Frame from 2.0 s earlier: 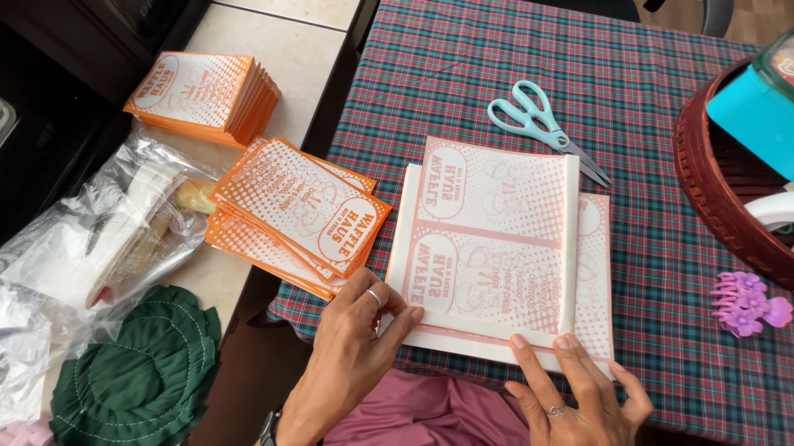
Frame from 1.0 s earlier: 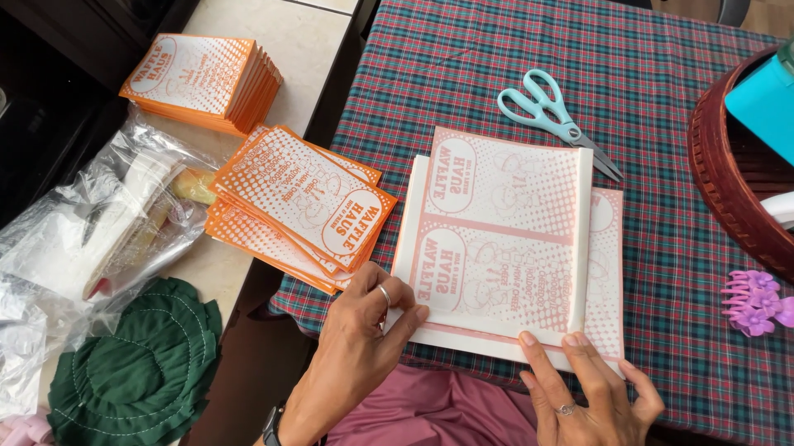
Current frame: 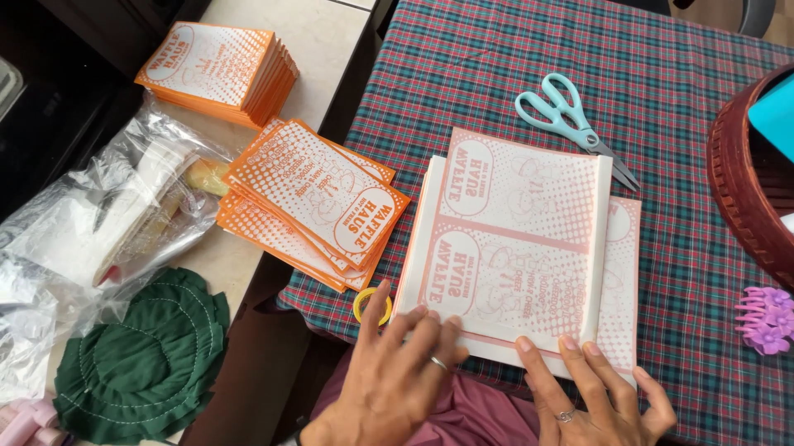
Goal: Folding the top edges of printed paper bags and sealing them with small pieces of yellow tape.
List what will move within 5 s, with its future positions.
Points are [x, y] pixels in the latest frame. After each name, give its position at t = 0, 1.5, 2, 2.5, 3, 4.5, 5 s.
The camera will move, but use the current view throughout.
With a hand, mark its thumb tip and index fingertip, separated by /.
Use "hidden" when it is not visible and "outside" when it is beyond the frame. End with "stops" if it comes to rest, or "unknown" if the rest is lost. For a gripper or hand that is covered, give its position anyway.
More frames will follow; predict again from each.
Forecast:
orange-printed Waffle Haus paper bag sheet: [512, 235] [514, 237] [512, 238] [514, 234] [514, 235] [508, 264] [519, 288]
small round yellow cap: [371, 307] [499, 323] [540, 338] [473, 309] [370, 300] [689, 367] [713, 379]
left hand: [467, 347]/[456, 321] [490, 370]/[513, 329] [554, 393]/[554, 346] [464, 360]/[487, 324] [376, 308]/[380, 284] [505, 379]/[460, 346] [558, 427]/[569, 425]
right hand: [543, 367]/[524, 344] [537, 373]/[532, 344] [594, 385]/[578, 354] [593, 384]/[576, 351] [595, 394]/[572, 354] [666, 360]/[687, 358] [702, 391]/[702, 383]

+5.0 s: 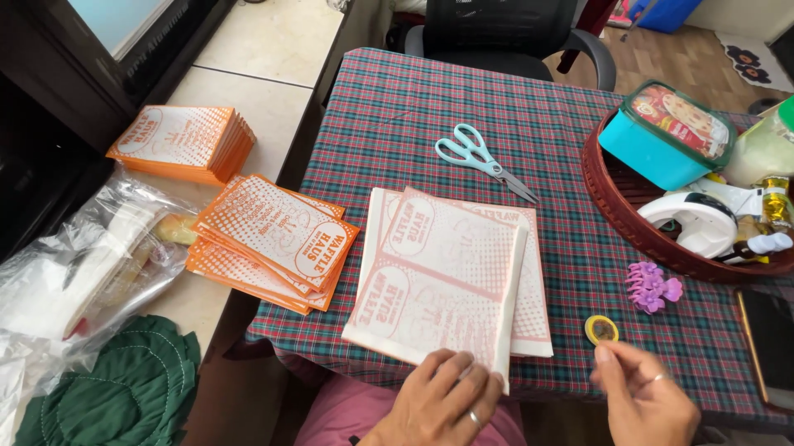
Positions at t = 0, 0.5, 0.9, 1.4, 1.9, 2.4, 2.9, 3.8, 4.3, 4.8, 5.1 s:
orange-printed Waffle Haus paper bag sheet: [444, 280] [446, 385] [448, 423] [449, 425] [443, 407] [431, 413] [436, 416] [451, 259] [442, 264] [441, 262] [446, 256]
small round yellow cap: [602, 330] [602, 330] [602, 330] [602, 330] [602, 330] [602, 330] [602, 330] [602, 330] [602, 330] [602, 330] [568, 327]
left hand: [490, 384]/[497, 380] outside [470, 382]/[481, 361] [469, 384]/[475, 371] [445, 363]/[441, 364] [435, 368]/[432, 363] [438, 373]/[434, 371] [414, 335]/[424, 325] [397, 332]/[413, 327] [413, 315]/[410, 328] [419, 313]/[414, 320]
right hand: [603, 348]/[604, 342] [528, 389]/[528, 364] [497, 412]/[497, 392] [488, 418]/[486, 397] [501, 437]/[502, 418] [492, 428]/[493, 421] [496, 432]/[498, 418] [489, 333]/[490, 335] [479, 335]/[473, 330] [478, 334]/[471, 324] [536, 317]/[533, 311]

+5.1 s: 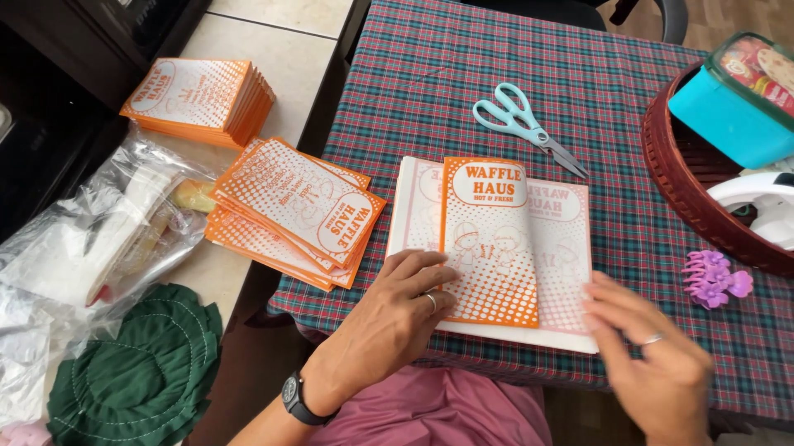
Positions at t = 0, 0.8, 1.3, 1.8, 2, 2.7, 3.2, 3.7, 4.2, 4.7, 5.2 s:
orange-printed Waffle Haus paper bag sheet: [489, 242] [488, 243] [488, 243] [487, 240] [489, 241] [489, 250] [491, 250] [490, 248] [490, 249] [485, 271] [327, 174]
small round yellow cap: [616, 324] [488, 313] [516, 310] [528, 312] [531, 252] [535, 181] [541, 213] [571, 314] [618, 324] [673, 314] [669, 310]
left hand: [455, 304]/[448, 310] [453, 302]/[457, 300] [454, 301]/[452, 303] [452, 324]/[509, 314] [460, 329]/[507, 315] [463, 335]/[507, 321] [450, 302]/[469, 281] [447, 304]/[472, 275] [451, 303]/[460, 298] [477, 354]/[470, 343] [234, 148]/[234, 141]
right hand: [587, 313]/[583, 307] [476, 323]/[483, 307] [505, 318]/[509, 299] [512, 320]/[522, 302] [515, 266]/[528, 245] [516, 196]/[527, 175] [524, 227]/[535, 212] [555, 325]/[569, 310] [609, 327]/[611, 313] [655, 305]/[673, 298] [638, 305]/[666, 295]

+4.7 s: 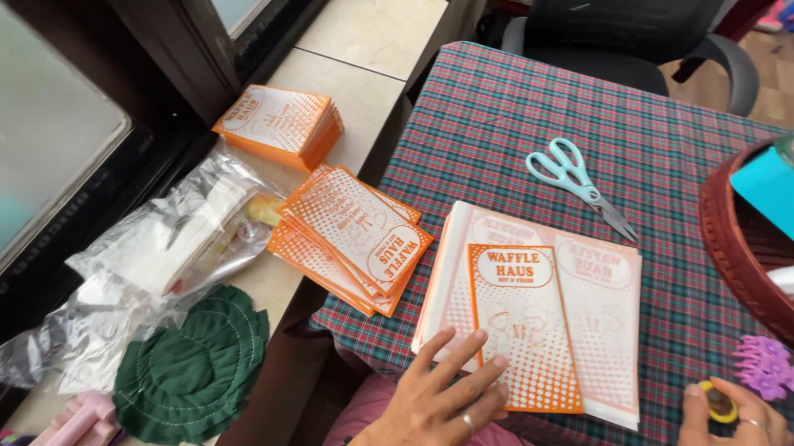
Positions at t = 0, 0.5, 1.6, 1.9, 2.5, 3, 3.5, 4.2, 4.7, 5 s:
orange-printed Waffle Haus paper bag sheet: [524, 326] [385, 210] [383, 221] stops
orange-printed Waffle Haus paper bag sheet: [600, 316] [600, 316] [540, 302] stops
left hand: [507, 408]/[502, 396] [310, 178]/[310, 171] [445, 367]/[443, 334] [449, 367]/[440, 324] [456, 369]/[436, 319] [454, 366]/[433, 317] [451, 365]/[439, 330] [443, 361]/[436, 338] stops
right hand: [697, 387]/[719, 383] [678, 384]/[712, 380] [608, 418]/[628, 373] [604, 415]/[625, 380] [603, 312]/[631, 256] [587, 282]/[612, 231] [606, 434]/[628, 391] [622, 433]/[622, 387] [615, 428]/[629, 376] [615, 425]/[626, 375]

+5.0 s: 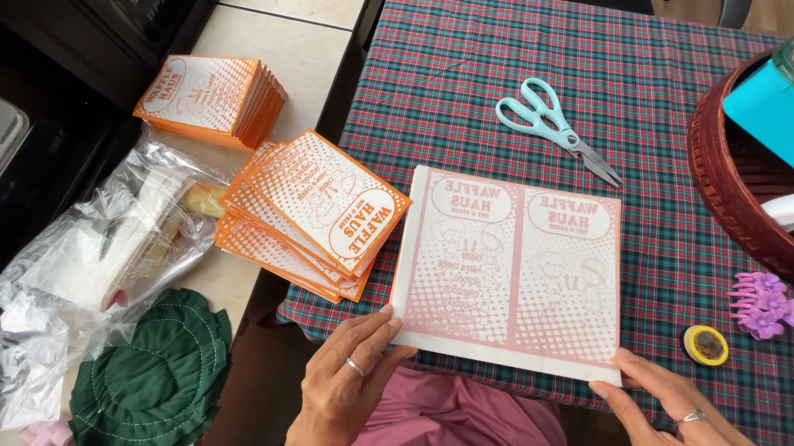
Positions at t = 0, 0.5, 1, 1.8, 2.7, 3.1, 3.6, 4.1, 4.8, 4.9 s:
left hand: [412, 347]/[398, 324] [408, 348]/[397, 332] [412, 349]/[394, 327] [411, 349]/[390, 318] [418, 350]/[392, 289] [422, 356]/[395, 305] [428, 351]/[420, 326] [491, 364]/[476, 342] [500, 355]/[482, 342] [500, 351]/[482, 341]
right hand: [603, 388]/[613, 336] [605, 391]/[606, 350] [607, 392]/[629, 339] [482, 222]/[488, 189] [602, 331]/[618, 299] [622, 390]/[634, 350] [601, 379]/[608, 360] [606, 381]/[607, 364] stops

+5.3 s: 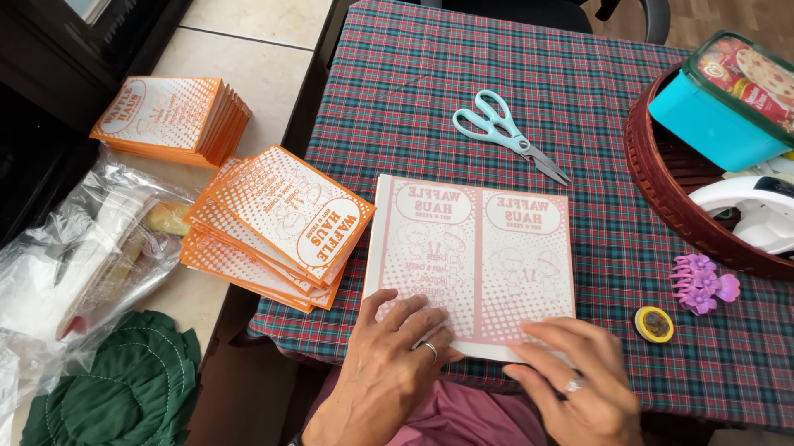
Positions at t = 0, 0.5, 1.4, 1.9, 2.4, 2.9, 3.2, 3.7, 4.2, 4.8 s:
right hand: [504, 362]/[512, 343] [494, 361]/[498, 344] [498, 355]/[498, 343] [495, 360]/[499, 343] [497, 351]/[497, 339] [506, 338]/[504, 332] [504, 340]/[501, 334] [497, 356]/[499, 340] [500, 355]/[501, 337] [509, 339]/[502, 333]

